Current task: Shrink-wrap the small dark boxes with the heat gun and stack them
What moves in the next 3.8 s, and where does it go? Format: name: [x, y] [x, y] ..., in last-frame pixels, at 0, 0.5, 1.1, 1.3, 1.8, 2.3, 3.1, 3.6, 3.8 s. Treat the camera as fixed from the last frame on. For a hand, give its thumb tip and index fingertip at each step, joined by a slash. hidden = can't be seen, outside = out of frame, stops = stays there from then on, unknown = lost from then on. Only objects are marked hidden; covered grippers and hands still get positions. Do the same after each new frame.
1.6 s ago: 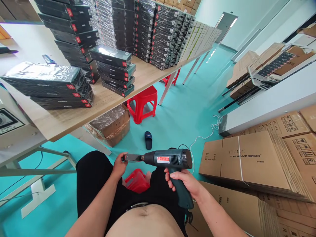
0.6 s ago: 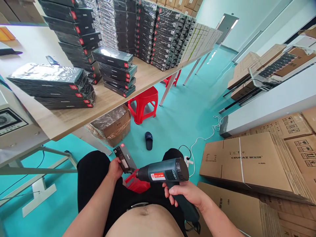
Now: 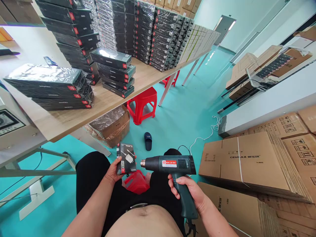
dark teal heat gun: [176, 167] [181, 161] [175, 159] [175, 158] [171, 158] [161, 164] [161, 164] [163, 162] [165, 158]
small dark box in plastic film: [126, 159] [134, 157] [135, 158] [135, 158] [134, 159] [129, 161] [128, 161] [131, 161] [135, 159]
left hand: [123, 155]/[131, 153] [130, 163]/[131, 157] [130, 164]/[133, 156] [129, 164]/[132, 156] [129, 165]/[134, 157] [128, 167]/[134, 158] [128, 165]/[133, 158] stops
right hand: [177, 180]/[169, 177] [182, 171]/[175, 168] [175, 170]/[169, 168] [174, 170]/[169, 168] [170, 171]/[165, 169] [160, 178]/[155, 175] [160, 179]/[155, 175] [157, 178]/[153, 175] [161, 169]/[158, 167]

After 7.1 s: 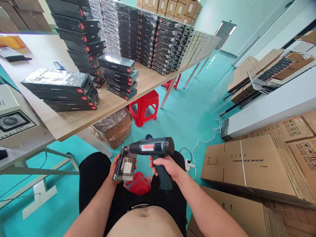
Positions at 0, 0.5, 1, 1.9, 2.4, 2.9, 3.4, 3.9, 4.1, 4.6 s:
dark teal heat gun: [156, 149] [160, 147] [168, 160] [167, 161] [163, 156] [166, 170] [167, 172] [164, 173] [165, 169] [170, 164]
small dark box in plastic film: [125, 165] [127, 164] [127, 159] [127, 157] [127, 158] [126, 158] [124, 159] [125, 160] stops
left hand: [121, 155]/[131, 154] [122, 156]/[129, 153] [120, 153]/[124, 155] [119, 153]/[124, 156] [120, 154]/[124, 158] [121, 154]/[124, 156] [120, 161]/[122, 156] unknown
right hand: [157, 163]/[152, 161] [158, 161]/[155, 159] [165, 173]/[160, 171] [166, 173]/[162, 171] [162, 169]/[158, 167] [170, 185]/[163, 182] [172, 189]/[164, 186] [168, 187]/[161, 184] [167, 187]/[160, 182] [169, 179]/[164, 177]

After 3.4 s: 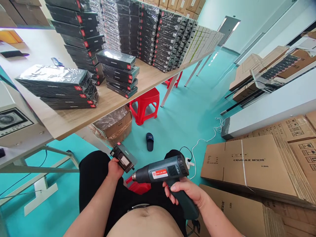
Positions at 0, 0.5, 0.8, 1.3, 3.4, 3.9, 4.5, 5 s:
dark teal heat gun: [168, 172] [164, 173] [166, 169] [171, 164] hidden hidden [183, 161] [183, 163]
small dark box in plastic film: [123, 157] [125, 159] [125, 160] [126, 160] [116, 51] stops
small dark box in plastic film: [52, 77] [52, 77] [52, 77] [52, 77] [52, 77] [61, 88] [137, 160] [143, 163]
right hand: [173, 189]/[165, 186] [168, 188]/[161, 184] [168, 187]/[161, 183] [169, 179]/[164, 177] unknown

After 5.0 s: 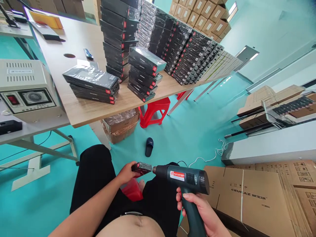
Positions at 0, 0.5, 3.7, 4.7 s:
dark teal heat gun: [187, 180] [178, 178] [164, 173] [167, 179]
small dark box in plastic film: [142, 169] [140, 170] [127, 161] [128, 159]
left hand: [142, 174]/[141, 167] [141, 175]/[141, 170] [126, 153]/[130, 156] [122, 152]/[130, 152]
right hand: [184, 193]/[178, 190] [175, 192]/[169, 188] [164, 185]/[157, 183] [163, 196]/[156, 191]

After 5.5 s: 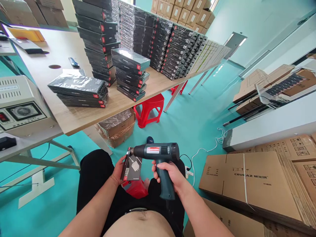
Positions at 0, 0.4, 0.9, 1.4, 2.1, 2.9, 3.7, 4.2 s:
dark teal heat gun: [161, 155] [159, 154] [157, 150] [167, 149] [162, 163] [167, 151] [169, 161] [160, 165]
small dark box in plastic film: [132, 167] [132, 166] [131, 164] [131, 163] [131, 162] hidden [127, 158] [122, 159]
right hand: [160, 166]/[155, 165] [156, 170]/[152, 167] [154, 161]/[151, 159] [163, 157]/[160, 156] [163, 177]/[159, 174] [165, 163]/[162, 161] [165, 176]/[160, 173] [158, 179]/[154, 176]

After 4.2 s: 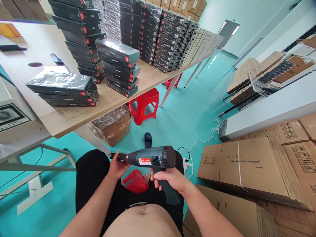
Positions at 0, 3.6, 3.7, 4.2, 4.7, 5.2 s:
dark teal heat gun: [157, 160] [170, 156] [167, 154] [162, 173] [167, 152] [171, 173]
small dark box in plastic film: [120, 157] hidden [132, 166] [131, 165] [131, 165] [128, 160]
right hand: [156, 174]/[152, 171] [166, 167]/[161, 165] [166, 167]/[161, 164] [167, 190]/[161, 186] [165, 164]/[160, 162] [171, 190]/[165, 187]

